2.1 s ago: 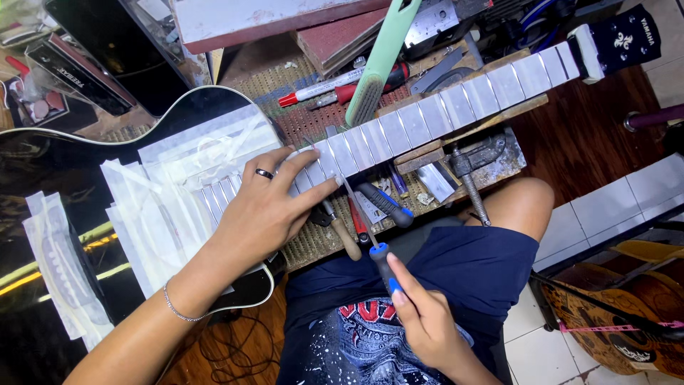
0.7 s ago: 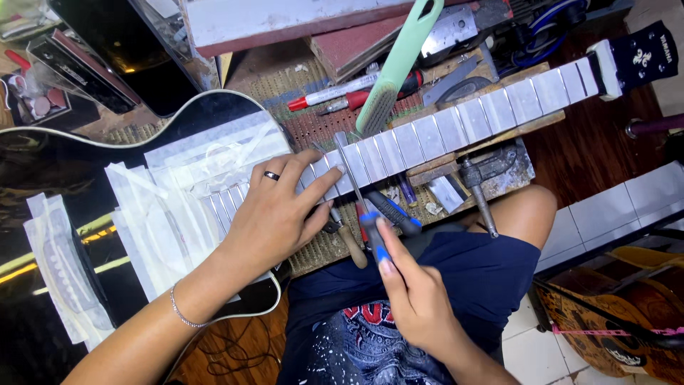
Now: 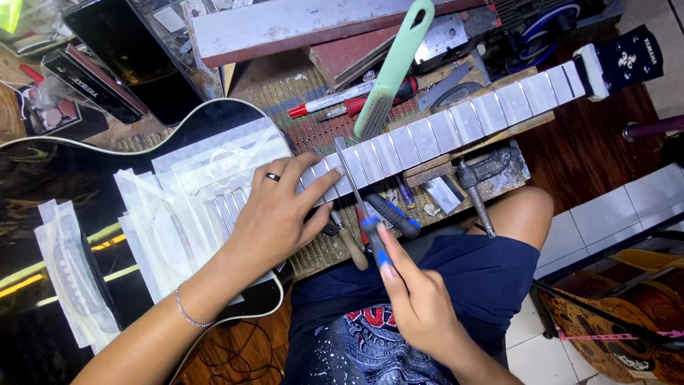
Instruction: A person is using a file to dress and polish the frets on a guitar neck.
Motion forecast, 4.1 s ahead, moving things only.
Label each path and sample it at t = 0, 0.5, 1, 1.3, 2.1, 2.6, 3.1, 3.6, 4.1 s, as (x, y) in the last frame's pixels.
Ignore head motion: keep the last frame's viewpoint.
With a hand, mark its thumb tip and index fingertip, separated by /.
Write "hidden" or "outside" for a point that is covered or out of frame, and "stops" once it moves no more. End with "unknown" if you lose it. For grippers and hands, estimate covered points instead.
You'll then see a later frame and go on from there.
fret file with blue and black handle: (370, 225) (369, 216) (374, 231) (376, 238) (371, 237) (366, 225) (416, 250) outside outside
left hand: (327, 201)/(336, 172) (327, 201)/(336, 171) (328, 201)/(335, 171) (328, 201)/(334, 170) (330, 201)/(333, 167) (328, 200)/(334, 171) (350, 218)/(361, 183) outside outside
right hand: (388, 270)/(381, 228) (391, 263)/(381, 219) (392, 278)/(386, 233) (395, 285)/(389, 240) (382, 289)/(381, 245) (377, 272)/(376, 230) (430, 305)/(430, 262) outside outside

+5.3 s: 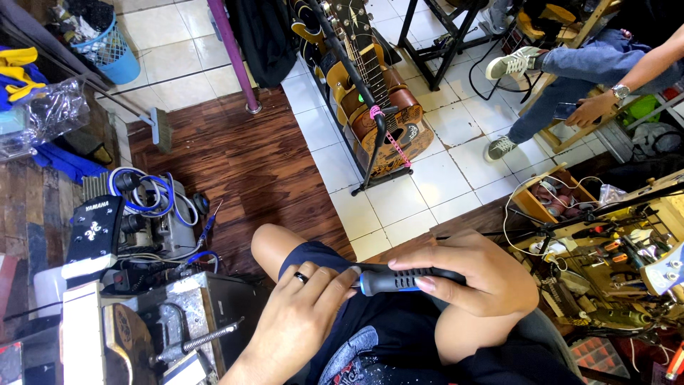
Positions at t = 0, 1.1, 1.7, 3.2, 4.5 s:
fret file with blue and black handle: (366, 281) outside outside stops
left hand: (354, 288)/(355, 269) outside outside outside outside
right hand: (420, 284)/(394, 268) outside outside outside outside

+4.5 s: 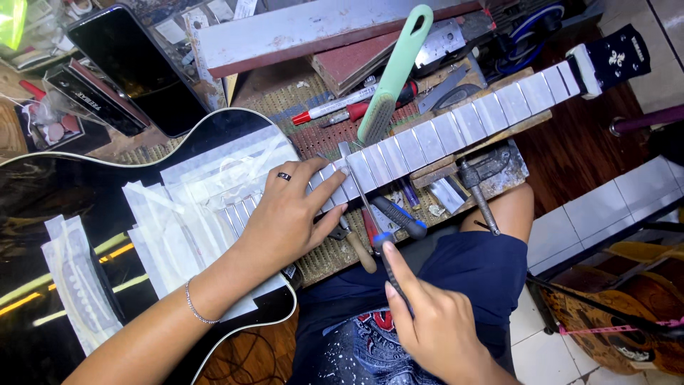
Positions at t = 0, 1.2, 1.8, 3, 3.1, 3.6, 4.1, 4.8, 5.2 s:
fret file with blue and black handle: (382, 240) (372, 218) (376, 228) (378, 229) (384, 246) (389, 246) (390, 243) (387, 245) (386, 249)
left hand: (342, 205)/(343, 172) (342, 204)/(344, 177) (342, 204)/(344, 177) (342, 205)/(344, 176) (344, 204)/(344, 176) (345, 203)/(346, 175) (344, 204)/(345, 175) (342, 204)/(352, 189) (341, 206)/(350, 194)
right hand: (392, 290)/(390, 246) (382, 267)/(378, 224) (384, 276)/(384, 232) (389, 279)/(388, 231) (396, 296)/(395, 251) (407, 295)/(402, 248) (410, 291)/(403, 245) (401, 294)/(399, 248) (401, 299)/(398, 254)

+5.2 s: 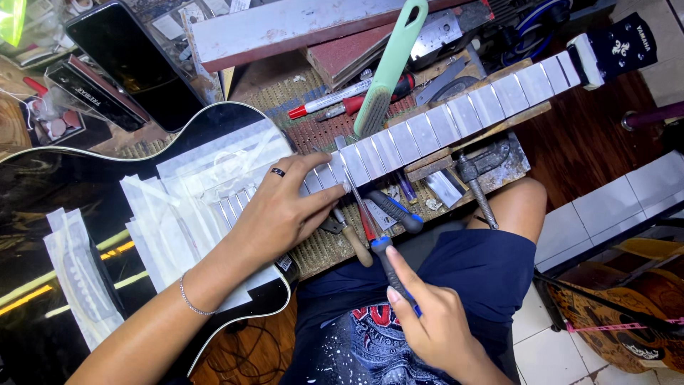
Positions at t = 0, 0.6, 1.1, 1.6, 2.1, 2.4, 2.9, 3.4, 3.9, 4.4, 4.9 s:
fret file with blue and black handle: (381, 244) (376, 236) (374, 233) (385, 253) (369, 216) (388, 238) (376, 235) (381, 244) (385, 254) (378, 239) (390, 256)
right hand: (394, 294)/(392, 249) (386, 281)/(385, 243) (383, 280)/(382, 241) (395, 301)/(395, 260) (380, 263)/(379, 219) (399, 287)/(401, 247) (385, 280)/(385, 242) (392, 288)/(393, 252) (398, 299)/(396, 264) (390, 284)/(389, 245) (406, 303)/(402, 261)

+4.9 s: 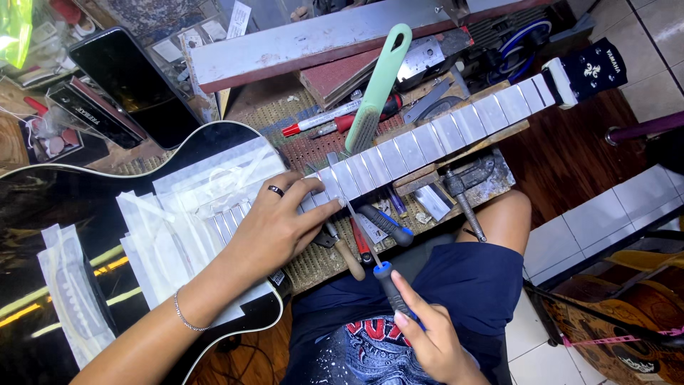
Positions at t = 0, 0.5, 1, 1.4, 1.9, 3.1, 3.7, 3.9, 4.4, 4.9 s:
fret file with blue and black handle: (383, 269) (382, 264) (389, 262) (370, 241) (377, 236) (364, 233) (365, 232) (399, 242) (424, 243) (408, 247)
left hand: (324, 217)/(338, 202) (326, 216)/(338, 202) (328, 215)/(337, 201) (330, 213)/(336, 200) (329, 211)/(330, 198) (330, 210)/(332, 193) (327, 218)/(333, 195) (333, 211)/(340, 186) (342, 218)/(355, 192) (351, 256)/(365, 228)
right hand: (399, 316)/(394, 274) (402, 307)/(398, 265) (415, 299)/(402, 260) (392, 280)/(383, 240) (400, 276)/(391, 236) (381, 276)/(374, 233) (386, 274)/(378, 232) (417, 288)/(405, 244) (442, 291)/(436, 246) (428, 294)/(419, 251)

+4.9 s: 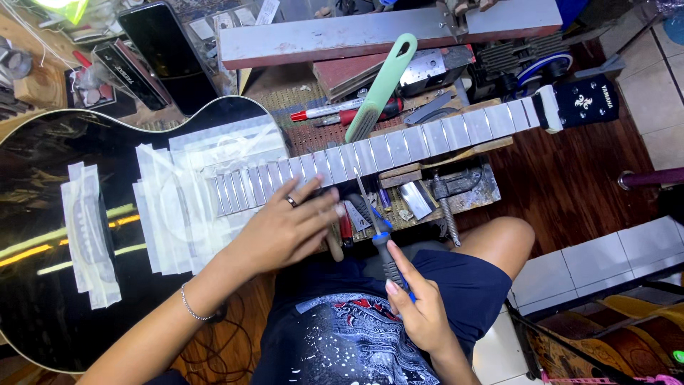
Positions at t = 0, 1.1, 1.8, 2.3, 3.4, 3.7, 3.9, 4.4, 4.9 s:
fret file with blue and black handle: (381, 237) (357, 200) (362, 201) (366, 225) (319, 232) (248, 267) (246, 282) (370, 223) (371, 223)
left hand: (326, 236)/(342, 212) (325, 189)/(337, 164) (325, 184)/(337, 160) (325, 189)/(337, 159) (275, 212)/(276, 189) (165, 270)/(187, 267) (149, 272)/(170, 253) (314, 204)/(319, 177) (334, 182)/(345, 158)
right hand: (390, 283)/(390, 244) (366, 241)/(368, 198) (371, 243)/(373, 200) (369, 271)/(372, 232) (342, 280)/(336, 235) (287, 305)/(265, 264) (285, 315)/(259, 278) (379, 270)/(382, 228) (374, 269)/(379, 230)

